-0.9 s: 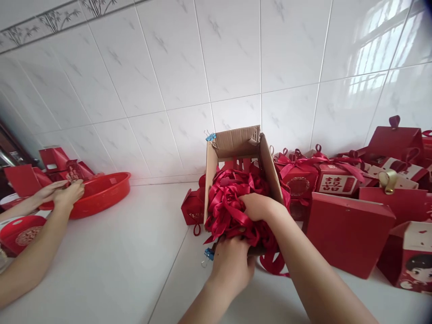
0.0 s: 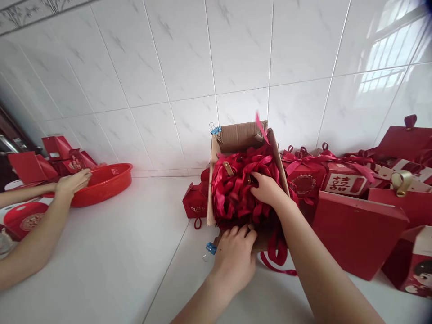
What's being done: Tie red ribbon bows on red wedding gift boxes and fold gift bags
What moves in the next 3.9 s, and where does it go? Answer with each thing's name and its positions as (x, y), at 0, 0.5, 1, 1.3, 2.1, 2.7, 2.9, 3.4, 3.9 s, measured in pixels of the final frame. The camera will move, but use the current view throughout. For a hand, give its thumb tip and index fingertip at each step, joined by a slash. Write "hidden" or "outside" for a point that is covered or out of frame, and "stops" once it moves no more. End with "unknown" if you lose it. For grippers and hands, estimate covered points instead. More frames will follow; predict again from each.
short red ribbon with gold bead: hidden hidden hidden (243, 212) (237, 210) (244, 218) (243, 215) (249, 166) (267, 172)
left hand: (246, 251)/(257, 237) (249, 250)/(253, 225) (243, 226)/(251, 215) (236, 225)/(245, 221) (235, 223)/(242, 225) (237, 229)/(245, 232) (234, 225)/(243, 231) (236, 179)/(248, 188) (249, 190)/(274, 188)
right hand: (250, 185)/(247, 171) (250, 184)/(250, 184) (254, 178)/(252, 177) (253, 203)/(245, 206) (243, 213)/(237, 211) (250, 199)/(244, 200) (240, 205)/(240, 209) (261, 168)/(253, 165) (274, 169)/(270, 157)

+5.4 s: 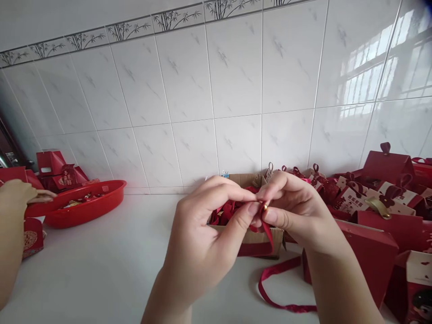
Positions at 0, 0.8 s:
short red ribbon with gold bead: (263, 214) (256, 207)
left hand: (254, 207)/(262, 210) (250, 195)/(254, 198)
right hand: (262, 217)/(267, 204) (257, 198)/(264, 196)

